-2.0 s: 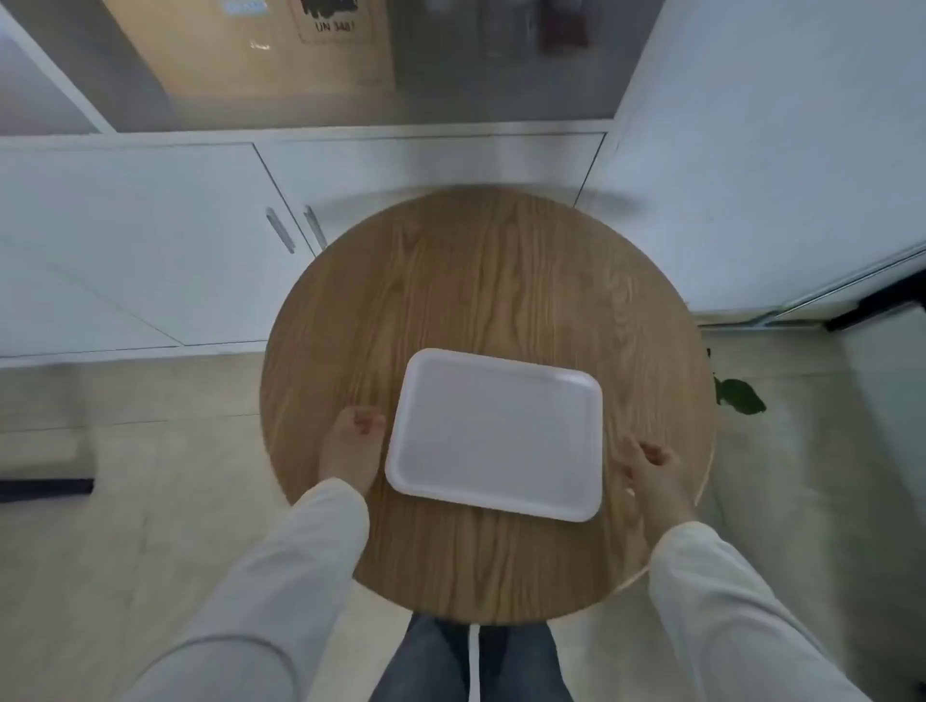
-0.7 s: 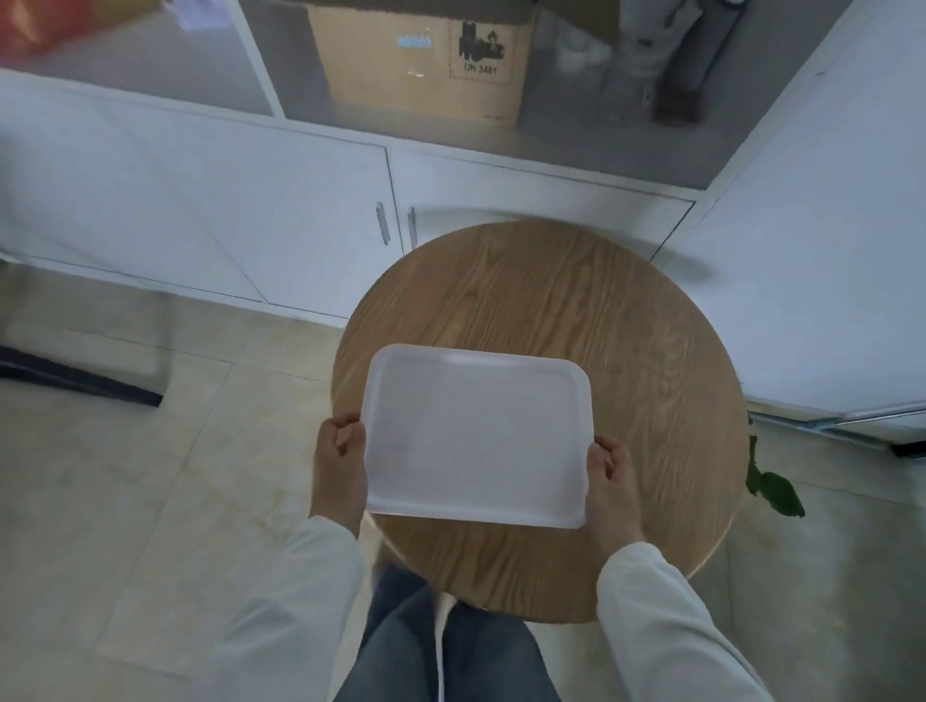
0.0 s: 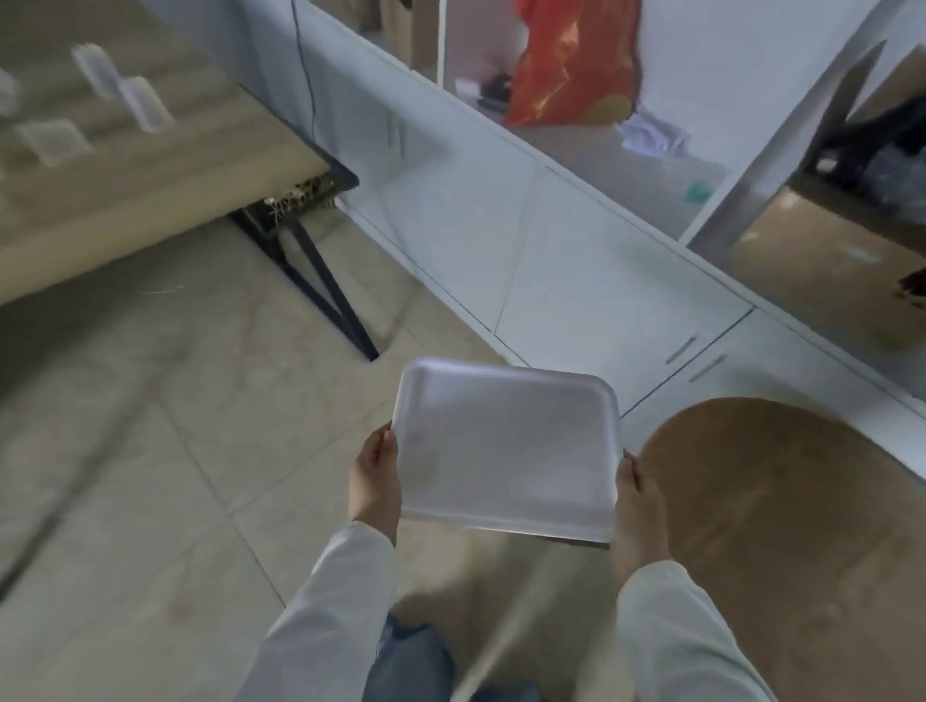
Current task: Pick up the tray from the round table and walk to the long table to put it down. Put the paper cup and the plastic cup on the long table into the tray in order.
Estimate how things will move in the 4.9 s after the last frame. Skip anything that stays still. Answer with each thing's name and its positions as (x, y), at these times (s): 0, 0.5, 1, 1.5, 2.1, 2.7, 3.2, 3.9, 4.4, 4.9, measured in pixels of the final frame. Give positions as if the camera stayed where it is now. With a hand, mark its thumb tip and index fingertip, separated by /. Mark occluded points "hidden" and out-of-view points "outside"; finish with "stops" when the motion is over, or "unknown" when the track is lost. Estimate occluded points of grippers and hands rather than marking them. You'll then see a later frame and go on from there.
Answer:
white rectangular tray: (506, 450) (315, 348) (174, 264) outside outside outside outside outside outside outside
left hand: (389, 433)/(408, 421) (199, 376)/(216, 363) (47, 307)/(66, 300) outside outside outside outside outside outside outside
right hand: (622, 459)/(600, 457) (411, 324)/(395, 333) (266, 220)/(258, 238) (90, 172)/(87, 188) outside outside outside outside outside outside

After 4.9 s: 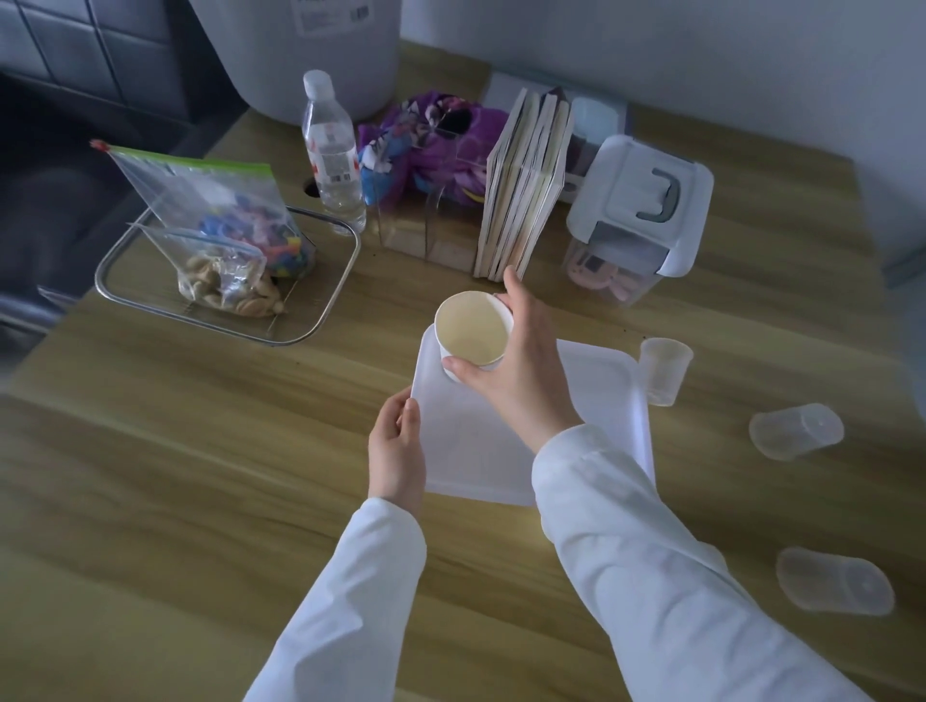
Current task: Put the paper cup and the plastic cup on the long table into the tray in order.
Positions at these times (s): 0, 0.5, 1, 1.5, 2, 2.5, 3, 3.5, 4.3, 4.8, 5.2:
white rectangular tray: (514, 427) (500, 401) (450, 405) (462, 416) (533, 474) (553, 501) (566, 508) (518, 502) (580, 528) (628, 560) (614, 557)
white paper cup: (472, 334) (430, 320) (372, 327) (385, 336) (472, 378) (496, 422) (506, 423) (438, 436) (490, 471) (544, 481) (530, 479)
white paper cup: (580, 522) (580, 522) (582, 521) (648, 493) (599, 340) (528, 396) (516, 391) (436, 403) (490, 434) (548, 442) (534, 439)
clear plastic cup: (671, 566) (671, 566) (671, 566) (671, 566) (671, 566) (675, 566) (680, 565) (684, 565) (767, 500) (652, 486) (621, 471)
left hand: (409, 398)/(424, 385) (376, 391)/(390, 378) (328, 401)/(342, 388) (337, 411)/(351, 398) (408, 446)/(425, 434) (437, 461)/(457, 449) (437, 463)/(455, 451) (397, 502)/(408, 479) (458, 536)/(468, 517) (496, 538)/(510, 519) (483, 530)/(503, 515)
right hand: (443, 360)/(508, 268) (564, 372)/(634, 305) (555, 553)/(606, 475) (617, 517)/(665, 458) (559, 381)/(629, 283) (496, 434)/(540, 338) (614, 426)/(671, 351) (683, 585)/(697, 526) (764, 530)/(784, 479) (638, 537)/(675, 470) (608, 524)/(642, 459)

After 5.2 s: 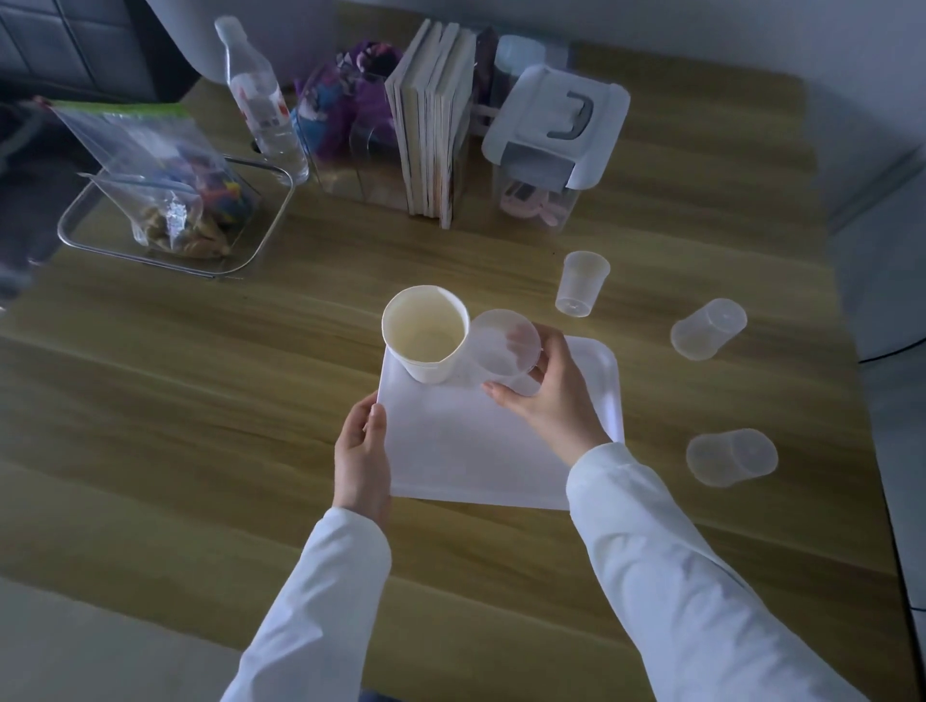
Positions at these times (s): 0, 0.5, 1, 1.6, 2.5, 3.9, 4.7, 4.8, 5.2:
white rectangular tray: (496, 423) (475, 377) (462, 352) (486, 358) (509, 400) (582, 375) (561, 389) (558, 391) (549, 392)
white paper cup: (427, 365) (407, 332) (396, 311) (421, 315) (438, 340) (515, 325) (493, 330) (488, 331) (479, 333)
white paper cup: (425, 327) (403, 301) (392, 288) (419, 288) (437, 305) (511, 296) (493, 298) (487, 298) (478, 297)
clear plastic cup: (502, 349) (472, 319) (454, 307) (482, 306) (515, 340) (570, 332) (559, 338) (556, 340) (548, 339)
clear plastic cup: (582, 284) (582, 284) (574, 281) (585, 224) (521, 315) (578, 313) (566, 319) (562, 319) (555, 319)
clear plastic cup: (708, 329) (708, 329) (708, 329) (708, 329) (708, 329) (717, 325) (692, 330) (676, 334) (653, 333)
left hand: (377, 403)/(394, 389) (366, 368)/(379, 358) (362, 344)/(376, 334) (384, 347)/(394, 336) (388, 378)/(405, 363) (481, 358)/(498, 347) (450, 366)/(462, 357) (445, 367)/(456, 356) (433, 367)/(447, 356)
right hand: (481, 388)/(512, 331) (607, 288)/(635, 278) (571, 262)/(590, 286) (577, 229)/(596, 223) (513, 360)/(554, 292) (730, 334)/(736, 288) (686, 352)/(683, 338) (669, 364)/(671, 342) (635, 373)/(667, 338)

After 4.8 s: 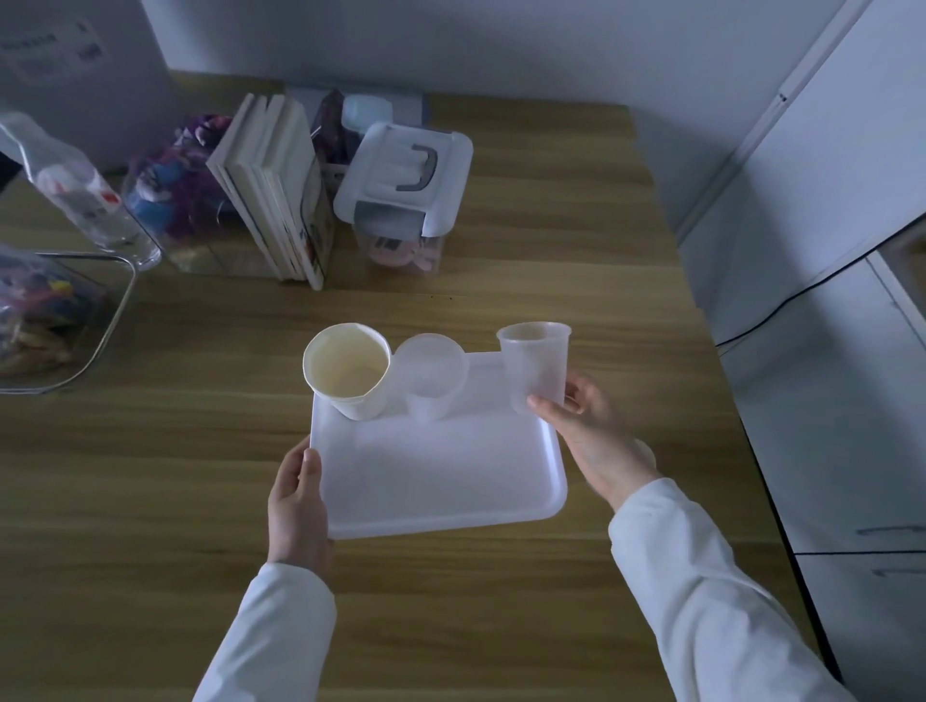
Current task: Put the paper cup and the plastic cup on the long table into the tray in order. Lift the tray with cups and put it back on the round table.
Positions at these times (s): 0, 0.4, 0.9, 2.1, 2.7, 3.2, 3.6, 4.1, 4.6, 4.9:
white rectangular tray: (437, 444) (427, 448) (431, 447) (441, 448) (443, 455) (450, 457) (449, 454) (451, 455) (480, 466) (510, 480)
white paper cup: (354, 398) (343, 403) (348, 401) (360, 401) (360, 407) (367, 410) (366, 406) (362, 413) (396, 422) (425, 429)
white paper cup: (347, 365) (336, 367) (339, 365) (351, 367) (354, 372) (360, 374) (358, 369) (353, 375) (387, 385) (420, 390)
clear plastic cup: (430, 391) (419, 394) (424, 392) (434, 393) (438, 400) (444, 401) (443, 397) (440, 400) (474, 411) (505, 421)
clear plastic cup: (430, 371) (421, 373) (424, 372) (433, 375) (438, 380) (444, 382) (443, 378) (439, 379) (472, 390) (506, 400)
clear plastic cup: (535, 366) (516, 369) (512, 380) (517, 383) (524, 389) (515, 392) (532, 401) (528, 403) (560, 416) (593, 431)
clear plastic cup: (642, 453) (642, 453) (642, 453) (635, 375) (624, 352) (558, 350) (528, 363) (535, 382) (570, 396) (608, 413)
left hand: (311, 447)/(324, 432) (297, 451)/(313, 435) (301, 447)/(318, 431) (317, 448)/(330, 433) (315, 455)/(331, 440) (324, 457)/(339, 442) (320, 453)/(335, 437) (320, 459)/(335, 441) (354, 470)/(367, 452) (381, 479)/(395, 458)
right hand: (524, 401)/(531, 375) (500, 415)/(526, 373) (488, 428)/(520, 371) (646, 400)/(641, 390) (602, 394)/(611, 358) (519, 400)/(566, 345) (506, 418)/(552, 354) (586, 435)/(583, 417) (609, 465)/(585, 499) (641, 487)/(621, 521)

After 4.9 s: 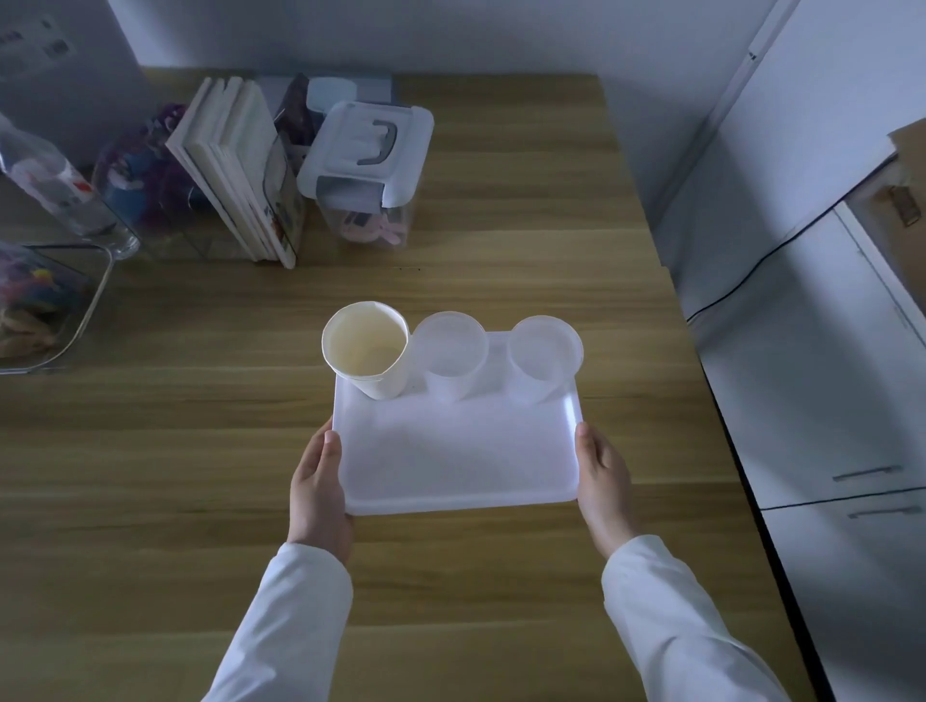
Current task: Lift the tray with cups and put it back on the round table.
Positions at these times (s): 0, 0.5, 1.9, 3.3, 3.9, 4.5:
white rectangular tray: (457, 423) (494, 517) hidden hidden hidden hidden
white paper cup: (373, 379) (433, 429) hidden hidden hidden hidden
white paper cup: (366, 343) (442, 387) hidden hidden hidden hidden
clear plastic cup: (450, 369) (515, 452) hidden hidden hidden hidden
clear plastic cup: (450, 349) (527, 431) hidden hidden hidden hidden
clear plastic cup: (537, 375) (610, 505) hidden hidden hidden hidden
clear plastic cup: (544, 353) (631, 489) hidden hidden hidden hidden
left hand: (334, 428)/(348, 409) (370, 465)/(391, 450) unknown
right hand: (581, 422)/(566, 457) (645, 582)/(602, 606) unknown

